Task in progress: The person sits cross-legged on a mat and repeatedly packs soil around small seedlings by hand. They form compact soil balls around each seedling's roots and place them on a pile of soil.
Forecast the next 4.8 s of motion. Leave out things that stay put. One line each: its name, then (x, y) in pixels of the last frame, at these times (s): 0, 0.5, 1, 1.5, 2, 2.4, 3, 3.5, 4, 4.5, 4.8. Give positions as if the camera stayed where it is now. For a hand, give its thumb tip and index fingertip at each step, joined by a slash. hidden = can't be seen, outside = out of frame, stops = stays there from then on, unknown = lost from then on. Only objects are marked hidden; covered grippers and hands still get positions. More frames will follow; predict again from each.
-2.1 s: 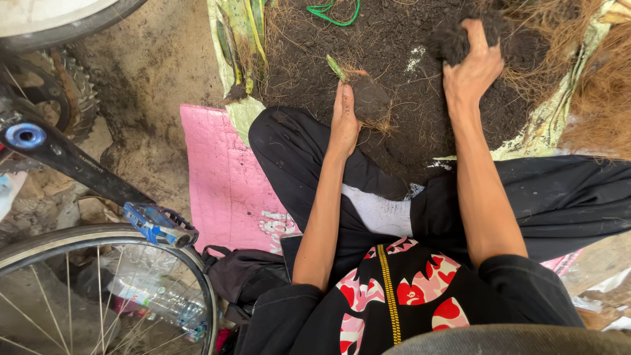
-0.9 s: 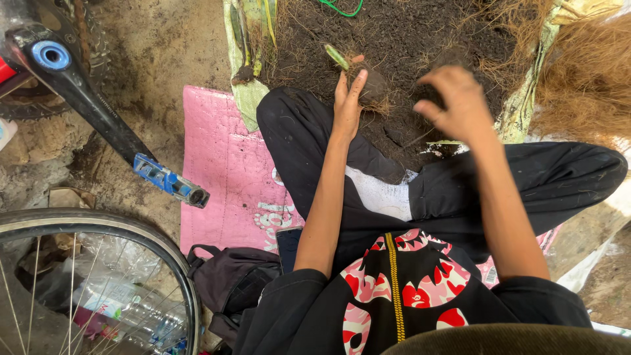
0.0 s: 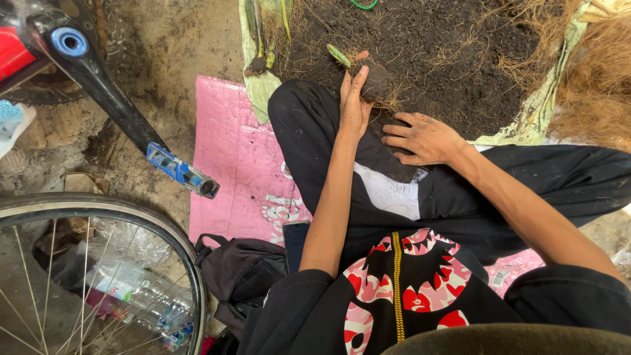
seedling with soil root ball: (371, 81) (370, 81) (371, 80) (369, 82) (371, 83) (373, 87) (361, 88) (363, 91) (373, 95) (372, 85) (385, 89)
left hand: (364, 69)/(367, 53) (362, 70)/(364, 55) (363, 69)/(365, 53) (362, 72)/(363, 57) (363, 74)/(365, 61) (365, 77)/(364, 62) (346, 79)/(353, 65) (347, 75)/(364, 69) (370, 78)/(369, 74) (350, 64)/(372, 63) (379, 65)/(392, 63)
right hand: (398, 157)/(387, 140) (408, 125)/(414, 117) (393, 140)/(398, 103) (415, 121)/(408, 101) (425, 129)/(423, 95) (419, 154)/(403, 125) (384, 124)/(388, 92) (429, 47)/(435, 24) (447, 53)/(451, 37) (415, 93)/(414, 64) (431, 75)/(434, 58)

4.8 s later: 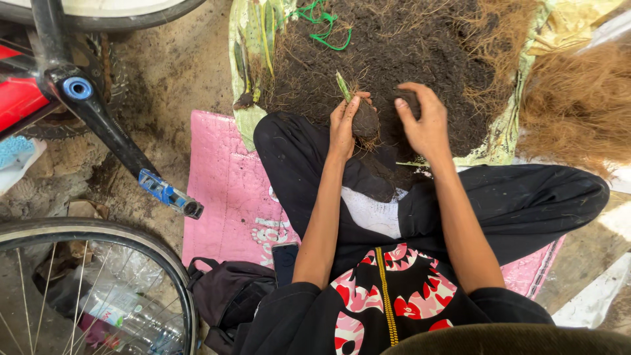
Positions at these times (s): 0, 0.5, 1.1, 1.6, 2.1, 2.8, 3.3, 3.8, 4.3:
seedling with soil root ball: (363, 117) (383, 110) (406, 112) (402, 128) (411, 124) (412, 136) (384, 112) (341, 126) (352, 126)
left hand: (355, 96)/(368, 94) (383, 108)/(372, 101) (423, 108)/(412, 92) (437, 113)/(431, 115) (434, 159)/(408, 115) (442, 132)/(434, 130) (399, 116)/(381, 97) (345, 115)/(337, 105) (356, 117)/(354, 107)
right hand: (402, 104)/(404, 90) (400, 118)/(409, 88) (430, 105)/(408, 93) (427, 114)/(406, 106) (438, 108)/(411, 113) (452, 114)/(416, 92) (416, 121)/(409, 100) (367, 112)/(411, 73) (399, 103)/(407, 93)

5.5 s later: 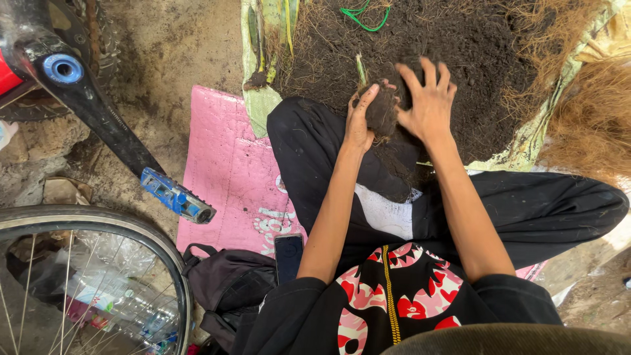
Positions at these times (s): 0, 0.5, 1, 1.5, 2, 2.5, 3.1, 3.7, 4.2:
seedling with soil root ball: (379, 108) (381, 97) (387, 103) (388, 108) (385, 104) (381, 100) (440, 88) (463, 108) (471, 127)
left hand: (376, 88)/(386, 81) (395, 98)/(383, 72) (386, 89)/(371, 80) (386, 93)/(392, 85) (385, 93)/(388, 82) (352, 82)/(361, 80) (459, 89)/(443, 64) (508, 105)/(490, 103) (513, 137)/(500, 108)
right hand: (396, 106)/(402, 69) (426, 98)/(435, 81) (398, 104)/(407, 78) (420, 76)/(422, 56) (412, 118)/(419, 105) (419, 88)/(421, 80) (468, 79)/(448, 65) (489, 92)/(477, 68) (504, 120)/(461, 92)

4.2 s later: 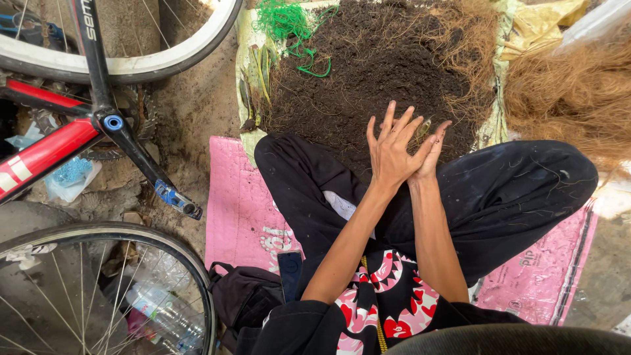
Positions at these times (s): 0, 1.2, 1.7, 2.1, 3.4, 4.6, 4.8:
seedling with soil root ball: (415, 141) (326, 141) (332, 136) (366, 120) (399, 132) (407, 141) (406, 144)
left hand: (434, 140)/(420, 121) (327, 136)/(305, 133) (314, 127)/(327, 119) (346, 114)/(365, 107) (412, 128)/(397, 113) (421, 133)/(407, 124) (420, 127)/(408, 123)
right hand: (449, 131)/(413, 117) (339, 125)/(351, 94) (365, 127)/(368, 113) (372, 108)/(371, 95) (428, 115)/(404, 108) (437, 133)/(435, 119) (426, 132)/(421, 119)

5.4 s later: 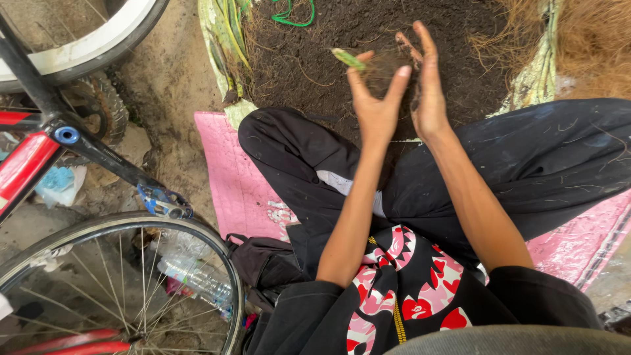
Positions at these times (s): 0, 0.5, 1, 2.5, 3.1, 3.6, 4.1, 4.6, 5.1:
seedling with soil root ball: (383, 75) (341, 100) (350, 86) (411, 39) (444, 71) (441, 75) (399, 62) (335, 89) (347, 89)
left hand: (405, 71)/(372, 53) (341, 91)/(326, 75) (332, 77)/(330, 71) (405, 42)/(395, 24) (479, 57)/(461, 57) (482, 63)/(459, 61) (423, 48)/(386, 29) (331, 85)/(308, 80) (341, 85)/(326, 77)
right hand: (436, 61)/(421, 29) (374, 110)/(376, 67) (395, 79)/(401, 62) (430, 50)/(436, 14) (485, 44)/(435, 37) (477, 49)/(449, 34) (455, 58)/(436, 19) (370, 122)/(387, 78) (394, 97)/(395, 82)

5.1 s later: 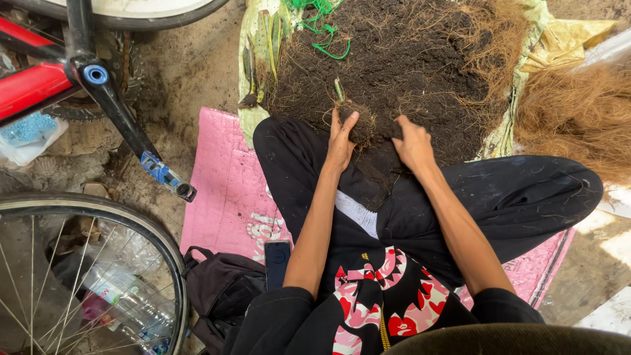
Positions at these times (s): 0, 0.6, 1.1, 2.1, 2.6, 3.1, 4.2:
seedling with soil root ball: (355, 122) (378, 125) (391, 110) (434, 109) (437, 131) (451, 134) (361, 133)
left hand: (355, 116)/(335, 110) (364, 113)/(361, 102) (388, 106)/(378, 88) (460, 107)/(448, 81) (473, 117)/(463, 119) (480, 125)/(470, 119) (372, 128)/(360, 110)
right hand: (393, 137)/(396, 125) (386, 132)/(377, 109) (401, 121)/(402, 98) (457, 113)/(443, 91) (455, 117)/(432, 101) (479, 108)/(434, 113) (381, 151)/(388, 118)

